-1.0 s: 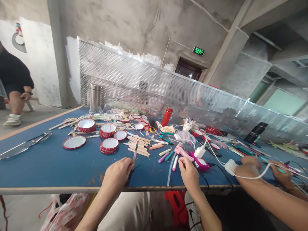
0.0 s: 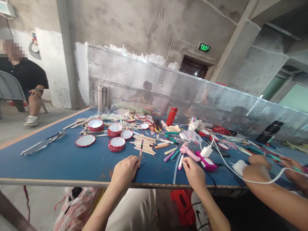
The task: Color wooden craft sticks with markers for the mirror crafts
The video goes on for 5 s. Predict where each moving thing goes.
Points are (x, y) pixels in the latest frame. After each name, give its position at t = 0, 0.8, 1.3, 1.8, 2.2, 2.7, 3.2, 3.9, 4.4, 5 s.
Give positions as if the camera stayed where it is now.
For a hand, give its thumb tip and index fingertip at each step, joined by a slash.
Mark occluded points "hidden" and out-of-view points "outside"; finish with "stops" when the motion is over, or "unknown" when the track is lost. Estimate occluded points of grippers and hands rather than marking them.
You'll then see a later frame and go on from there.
peach marker: (162, 146) (162, 146) (162, 146) (162, 146) (162, 145) (159, 146) (172, 136) (174, 136) (170, 140) (165, 144)
right hand: (185, 160)/(183, 163) (169, 155)/(167, 158) (165, 155)/(164, 158) (185, 148)/(183, 151) (171, 145)/(170, 147) (164, 145)/(163, 147) (168, 137)/(168, 138) (172, 134)/(172, 137) (175, 142)/(172, 140) (171, 139)/(170, 137)

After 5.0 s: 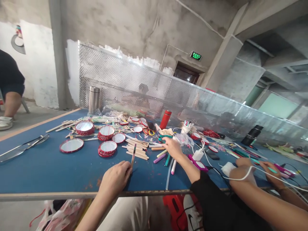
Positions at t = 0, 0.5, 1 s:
right hand: (164, 143)/(163, 141) (178, 141)/(177, 142) unknown

